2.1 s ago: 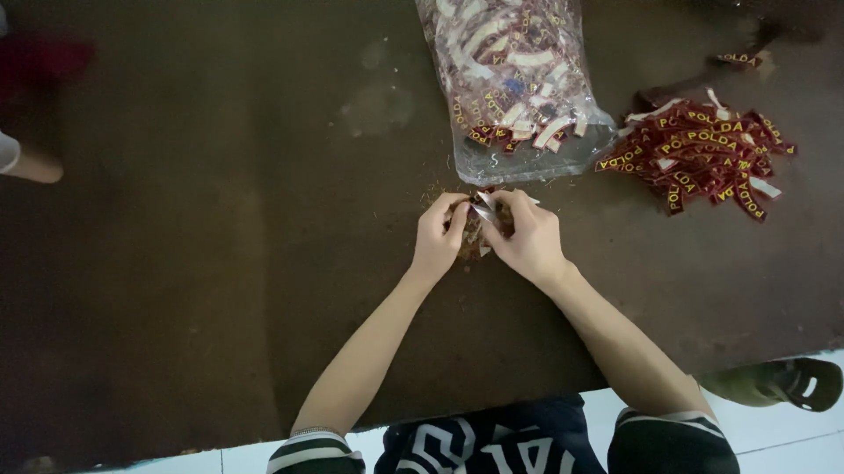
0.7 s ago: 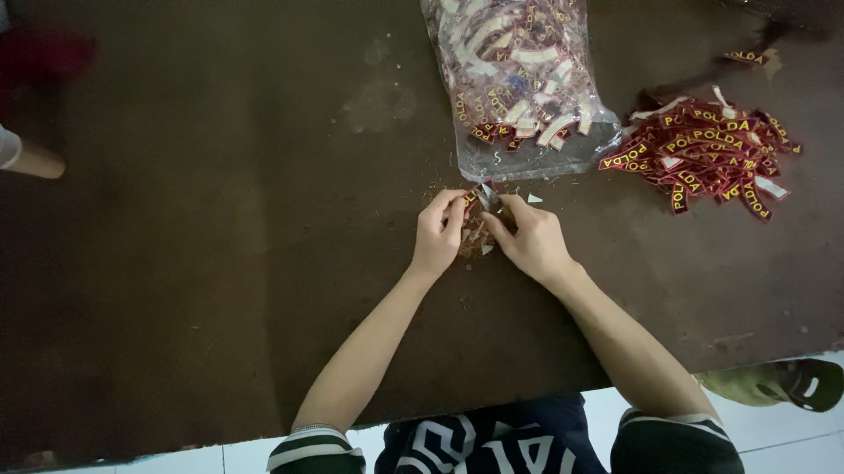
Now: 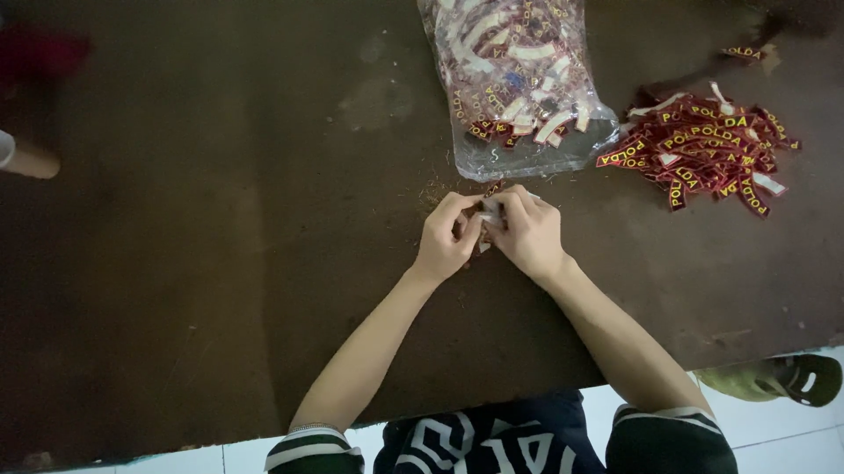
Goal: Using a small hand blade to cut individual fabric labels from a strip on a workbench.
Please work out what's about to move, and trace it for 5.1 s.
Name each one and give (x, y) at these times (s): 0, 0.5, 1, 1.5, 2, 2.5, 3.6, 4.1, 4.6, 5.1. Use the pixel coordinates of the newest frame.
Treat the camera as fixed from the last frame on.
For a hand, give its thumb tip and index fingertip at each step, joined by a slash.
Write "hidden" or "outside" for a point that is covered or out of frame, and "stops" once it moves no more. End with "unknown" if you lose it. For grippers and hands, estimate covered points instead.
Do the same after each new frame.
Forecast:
left hand: (477, 211)/(484, 200) (468, 205)/(476, 206) (463, 204)/(472, 199) (457, 198)/(470, 197) (450, 196)/(470, 194) (457, 198)/(470, 196) (458, 199)/(471, 201) (456, 196)/(462, 191) (457, 197)/(466, 192) (458, 197)/(468, 195)

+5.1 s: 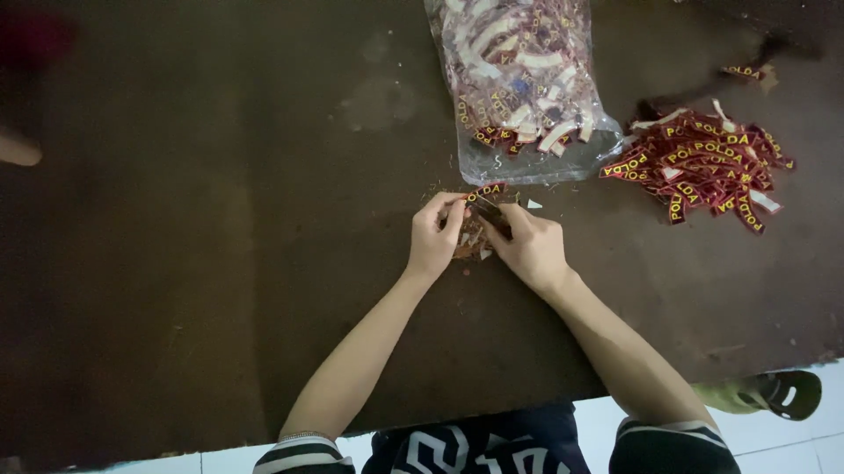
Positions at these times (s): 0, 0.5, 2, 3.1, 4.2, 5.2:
small metal thread snips: (491, 215) (492, 216) (490, 219) (521, 205) (497, 229) (494, 205)
red POLDA fabric label: (484, 192) (490, 196) (486, 194) (482, 205) (467, 197) (467, 203)
right hand: (488, 225)/(499, 214) (485, 226)/(497, 215) (485, 229)/(499, 220) (503, 207)/(498, 220) (488, 236)/(498, 229) (490, 217)/(502, 210)

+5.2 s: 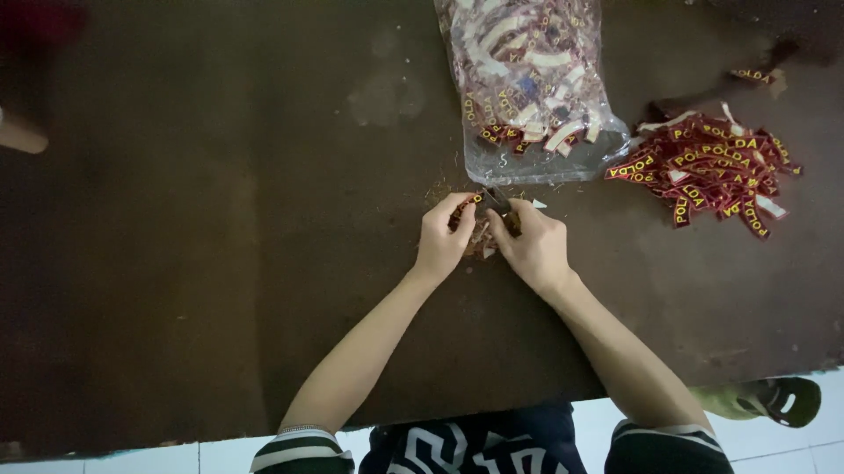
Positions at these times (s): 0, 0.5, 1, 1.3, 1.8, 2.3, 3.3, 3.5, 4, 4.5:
small metal thread snips: (498, 204) (497, 209) (495, 213) (500, 218) (497, 217) (495, 208) (519, 209) (523, 203) (514, 208) (500, 214)
left hand: (469, 203)/(481, 201) (468, 203)/(478, 199) (467, 206)/(477, 207) (464, 204)/(477, 203) (469, 208)/(477, 207) (470, 208)/(477, 206) (481, 217)/(488, 214) (472, 213)/(480, 210) (470, 207)/(480, 203) (462, 203)/(475, 199)
right hand: (493, 216)/(506, 209) (491, 220)/(506, 215) (487, 221)/(502, 213) (494, 222)/(500, 216) (492, 223)/(499, 218) (489, 220)/(501, 202) (493, 217)/(498, 219) (498, 209)/(496, 230) (502, 219)/(518, 200) (492, 230)/(502, 213)

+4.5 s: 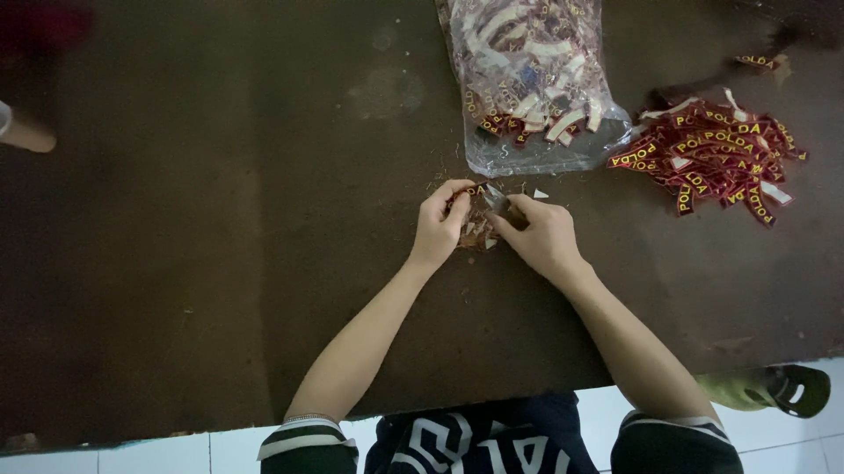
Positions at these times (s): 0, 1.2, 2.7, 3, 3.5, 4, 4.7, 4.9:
small metal thread snips: (501, 204) (497, 209) (531, 200) (725, 149) (524, 152) (526, 156) (528, 161) (507, 194)
red POLDA fabric label: (471, 191) (472, 192) (492, 198) (673, 109) hidden hidden hidden hidden
red POLDA fabric label: hidden hidden hidden hidden hidden hidden (494, 152) (474, 188)
left hand: (463, 194)/(476, 189) (466, 193)/(478, 194) (476, 193)/(483, 210) (459, 190)/(478, 193) (455, 186)/(473, 191) (460, 189)/(476, 193) (476, 191)/(473, 185) (477, 196)/(476, 199)
right hand: (493, 220)/(503, 203) (496, 221)/(502, 205) (507, 196)/(512, 206) (711, 130)/(697, 133) (518, 166)/(519, 138) (480, 120)/(492, 112) (506, 168)/(508, 185) (501, 203)/(499, 215)

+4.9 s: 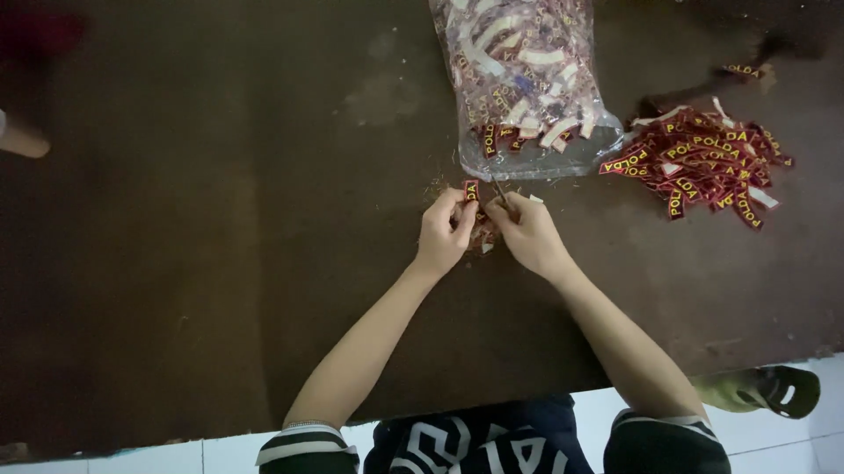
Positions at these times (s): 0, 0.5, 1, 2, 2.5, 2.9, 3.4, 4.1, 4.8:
small metal thread snips: (504, 199) (511, 191) (759, 136) (554, 114) (552, 120) (511, 132) (530, 140) (524, 189) (531, 185)
red POLDA fabric label: (471, 194) (473, 197) (552, 174) (748, 117) stops
red POLDA fabric label: hidden hidden hidden hidden hidden hidden (518, 137) (487, 207) (486, 192)
left hand: (474, 201)/(473, 205) (474, 205)/(475, 205) (468, 199)/(478, 206) (458, 195)/(465, 186) (459, 196)/(467, 189) (456, 194)/(466, 192) (462, 193)/(470, 190) (481, 211)/(483, 214) (467, 197)/(472, 196)
right hand: (497, 209)/(495, 220) (480, 199)/(491, 163) (760, 118)/(761, 150) (538, 109)/(561, 128) (546, 124)/(554, 131) (503, 139)/(520, 133) (518, 145)/(533, 151) (496, 204)/(494, 199) (505, 189)/(509, 207)

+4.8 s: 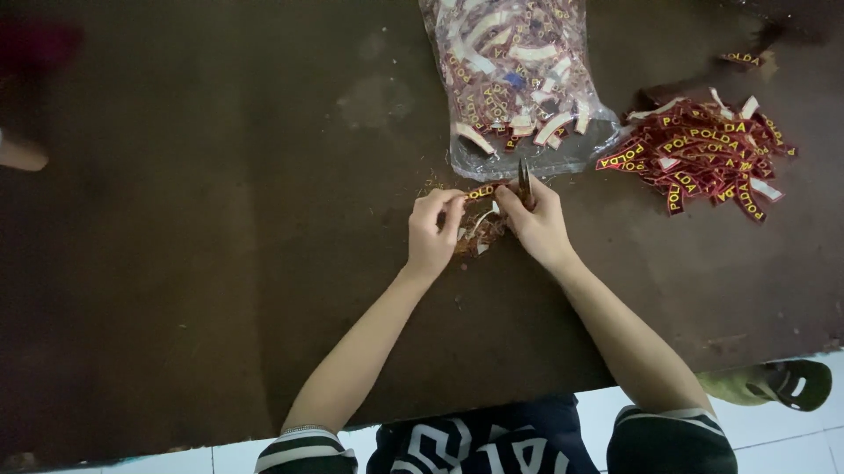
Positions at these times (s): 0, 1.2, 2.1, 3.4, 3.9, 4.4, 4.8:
small metal thread snips: (525, 184) (543, 179) (491, 208) (484, 219) (488, 214) stops
right hand: (499, 189)/(504, 207) (515, 183)/(512, 200) (488, 220)/(501, 202) (478, 226)/(485, 210) (483, 220)/(492, 210) stops

